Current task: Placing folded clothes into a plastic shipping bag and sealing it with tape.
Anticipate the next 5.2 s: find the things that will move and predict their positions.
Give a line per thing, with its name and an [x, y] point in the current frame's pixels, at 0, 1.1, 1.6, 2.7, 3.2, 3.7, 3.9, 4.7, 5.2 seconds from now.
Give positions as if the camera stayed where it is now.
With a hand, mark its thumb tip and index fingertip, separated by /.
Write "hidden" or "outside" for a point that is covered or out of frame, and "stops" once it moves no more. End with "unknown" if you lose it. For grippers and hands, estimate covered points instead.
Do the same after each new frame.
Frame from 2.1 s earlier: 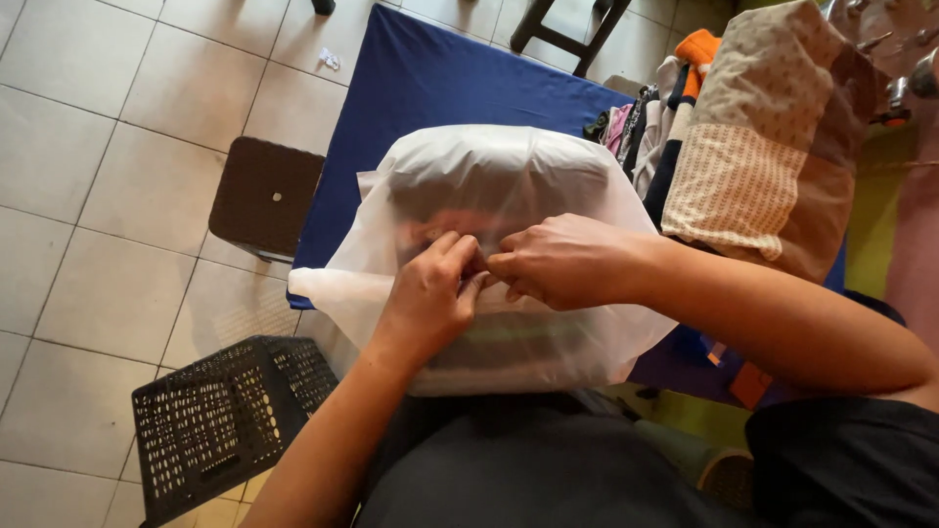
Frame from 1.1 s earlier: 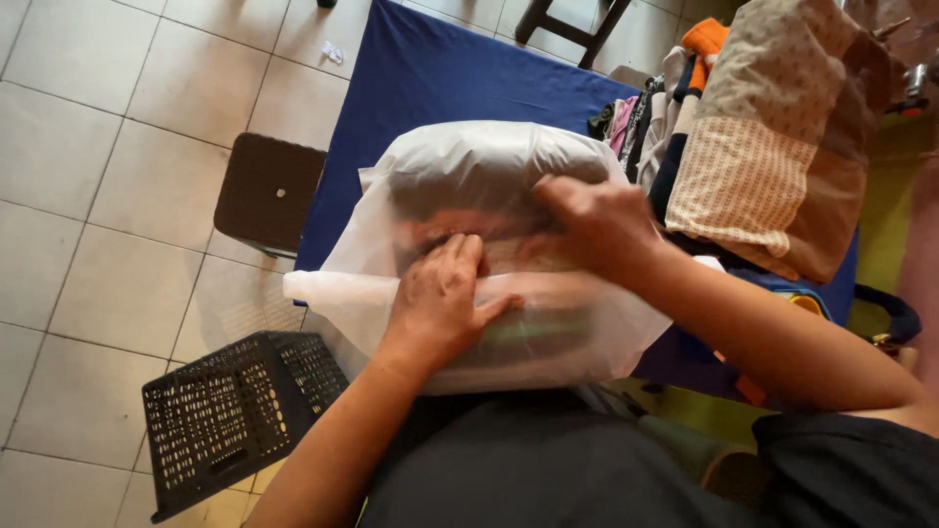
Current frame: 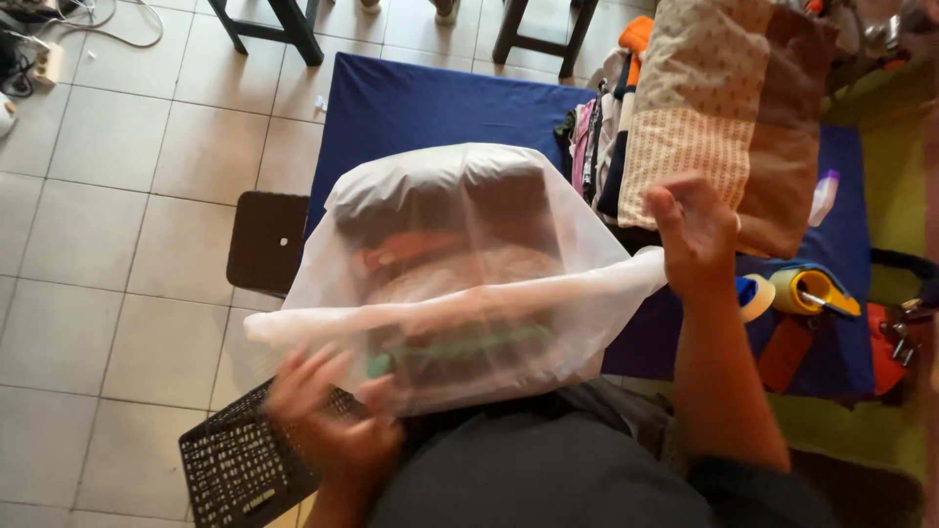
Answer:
translucent white plastic bag of folded clothes: [458, 279] [413, 220] [398, 225] [376, 224] [376, 218] [365, 218] [374, 212] [386, 209] [384, 204]
left hand: [384, 375]/[340, 363] [294, 234]/[309, 215] [395, 372]/[393, 326] [385, 319]/[379, 328] [448, 348]/[401, 297] [429, 335]/[408, 319] [422, 332]/[410, 326] [421, 316]/[394, 299] [389, 323]/[378, 320]
right hand: [656, 193]/[656, 196] [549, 241]/[549, 208] [480, 339]/[436, 339] [398, 270]/[429, 283] [413, 275]/[435, 307] [447, 350]/[401, 309] [451, 329]/[423, 306] [441, 298]/[441, 289] [434, 278]/[430, 275]

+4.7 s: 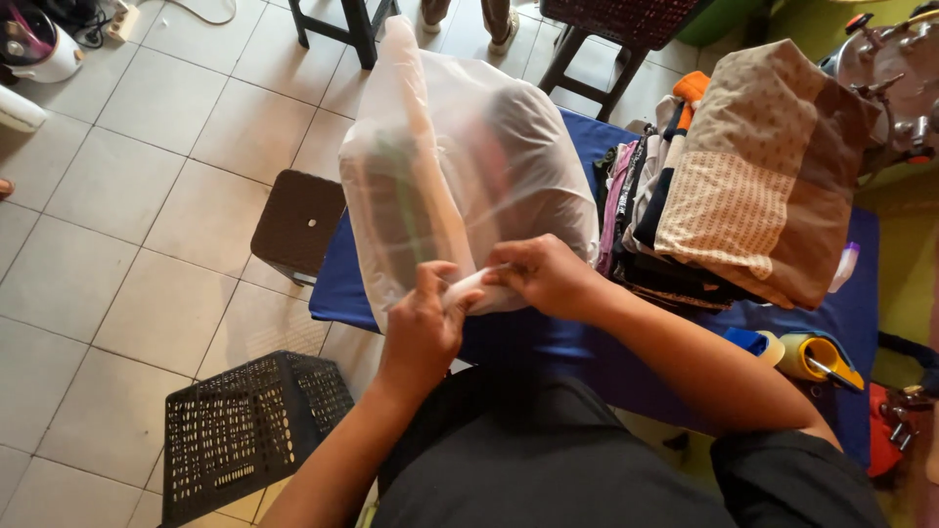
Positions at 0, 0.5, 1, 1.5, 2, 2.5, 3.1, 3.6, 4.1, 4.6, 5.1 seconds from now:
left hand: [474, 290]/[451, 270] [440, 293]/[430, 288] [470, 294]/[464, 257] [470, 298]/[468, 275] [475, 292]/[463, 286] [443, 295]/[423, 306] [461, 301]/[467, 269] [458, 292]/[458, 263] [455, 286]/[458, 260] [455, 288]/[458, 265] [427, 296]/[421, 292]
right hand: [490, 282]/[491, 274] [483, 264]/[479, 261] [484, 260]/[486, 240] [477, 305]/[474, 272] [481, 290]/[495, 284] [474, 269]/[491, 275] [474, 261]/[489, 267] [496, 256]/[530, 245] [516, 237]/[531, 224] [462, 281]/[481, 275] [460, 269]/[485, 276]

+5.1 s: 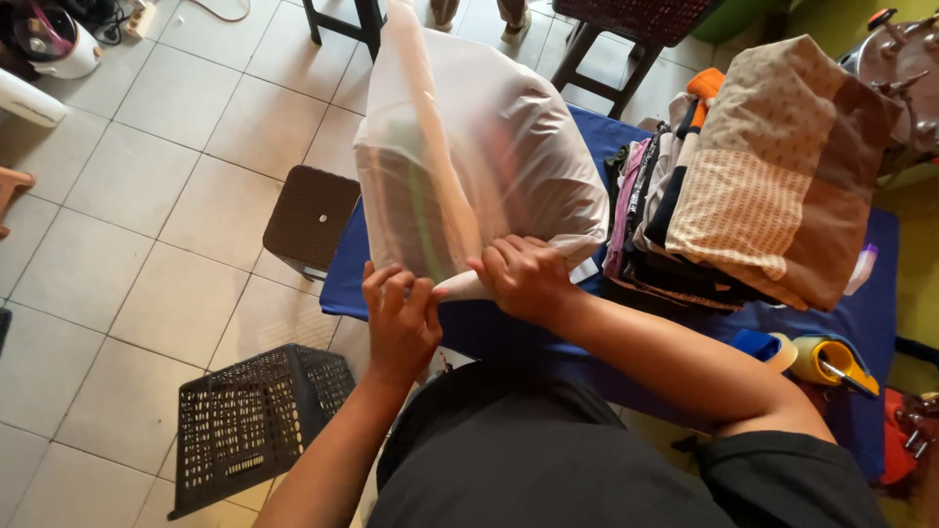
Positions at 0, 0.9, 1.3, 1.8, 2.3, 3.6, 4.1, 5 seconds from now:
left hand: [438, 290]/[433, 286] [468, 279]/[471, 268] [463, 281]/[470, 273] [435, 284]/[423, 284] [427, 270]/[371, 234] unknown
right hand: [472, 262]/[496, 270] [490, 266]/[517, 260] [529, 249]/[569, 247] [551, 221]/[572, 233] [558, 218]/[586, 241] [752, 361]/[745, 364] [761, 385]/[762, 394] [715, 373]/[719, 386]

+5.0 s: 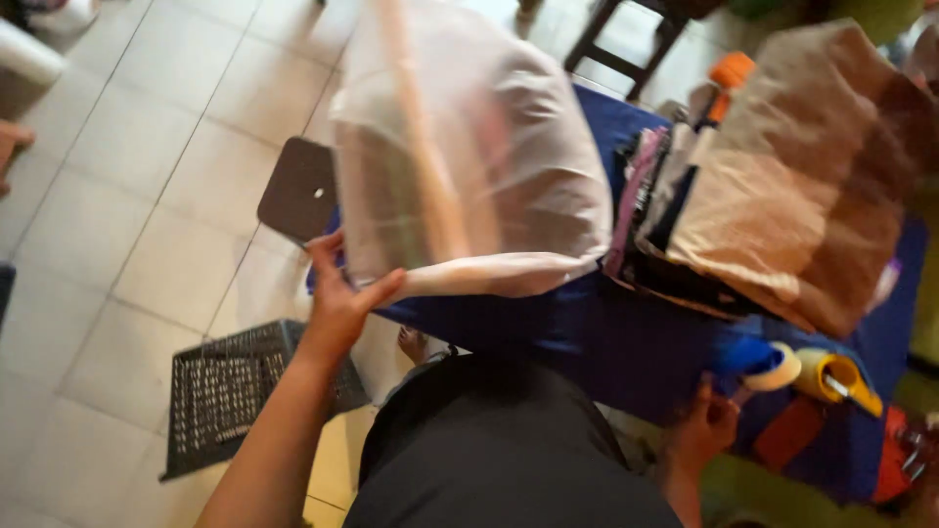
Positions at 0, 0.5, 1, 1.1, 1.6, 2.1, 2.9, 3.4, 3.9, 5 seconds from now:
translucent white plastic bag of folded clothes: [467, 158] [409, 182] [382, 199] [382, 198] [390, 185] [397, 188] [405, 183] [413, 172] [443, 182] [479, 232]
left hand: [398, 276]/[345, 235] [390, 293]/[332, 253] [359, 322]/[330, 248] [358, 321]/[329, 247] [400, 313]/[330, 249] [402, 306]/[334, 254] [404, 307]/[336, 259] [377, 300]/[331, 266] [372, 288]/[397, 289] [502, 154]/[496, 129]
right hand: [705, 380]/[707, 394] [387, 342]/[372, 323] [392, 322]/[357, 315] [395, 314]/[359, 313] [387, 322]/[363, 294] [376, 304]/[355, 275] [380, 274]/[385, 228] [504, 64]/[521, 68] [510, 64]/[493, 58] [598, 334]/[610, 293]

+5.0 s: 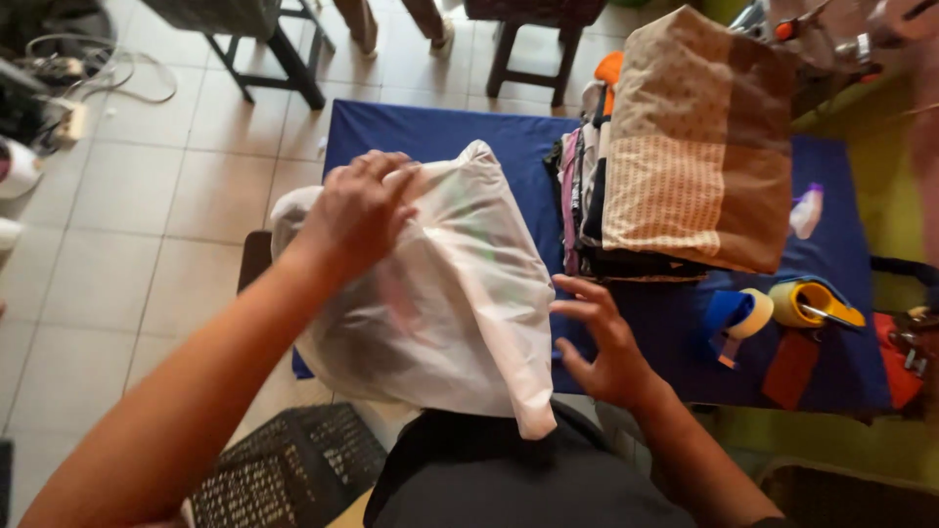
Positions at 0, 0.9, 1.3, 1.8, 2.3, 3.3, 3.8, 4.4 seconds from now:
translucent white plastic bag of folded clothes: [425, 286] [434, 296] [433, 288] [428, 280] [417, 282] [425, 272] stops
left hand: [423, 213]/[412, 191] [515, 372]/[521, 360] [511, 397]/[509, 353] [497, 384]/[489, 362] [488, 388]/[486, 354] [479, 359]/[485, 339] [478, 354]/[472, 326] [480, 352]/[477, 318]
right hand: [564, 341]/[559, 303] [512, 370]/[501, 334] [520, 382]/[514, 356] [526, 346]/[520, 346] [510, 349]/[513, 338] [541, 328]/[550, 319] [492, 331]/[497, 325] [482, 307]/[488, 291]

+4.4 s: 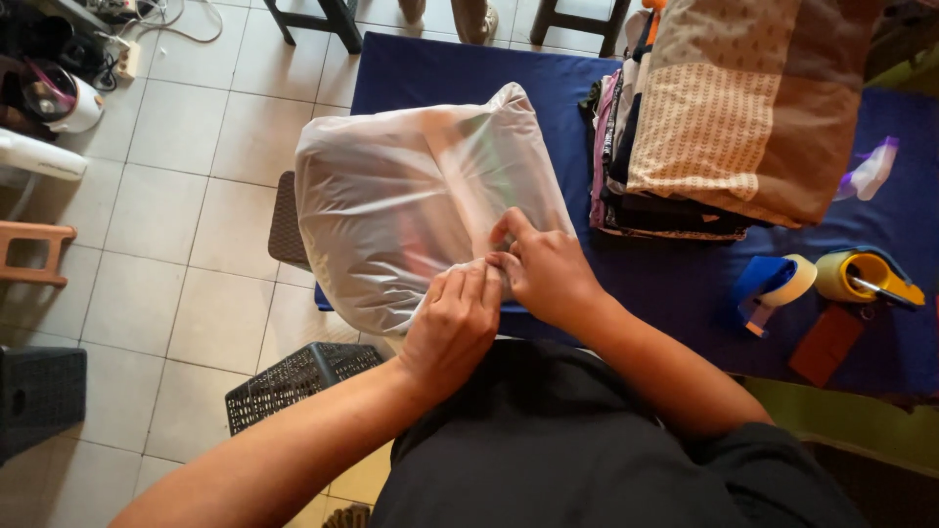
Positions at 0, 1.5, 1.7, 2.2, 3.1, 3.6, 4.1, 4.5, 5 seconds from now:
left hand: [486, 300]/[485, 265] [474, 284]/[471, 268] [473, 286]/[460, 266] [471, 294]/[455, 279] [481, 273]/[479, 267] [476, 262]/[473, 258] [477, 257]/[466, 252] [478, 262]/[466, 255] [472, 278]/[461, 264]
right hand: [493, 255]/[500, 239] [499, 282]/[501, 270] [500, 278]/[502, 270] [497, 274]/[500, 269] [509, 291]/[503, 269] [496, 287]/[490, 260] [496, 278]/[490, 250] [489, 272]/[488, 247] [488, 274]/[486, 252]

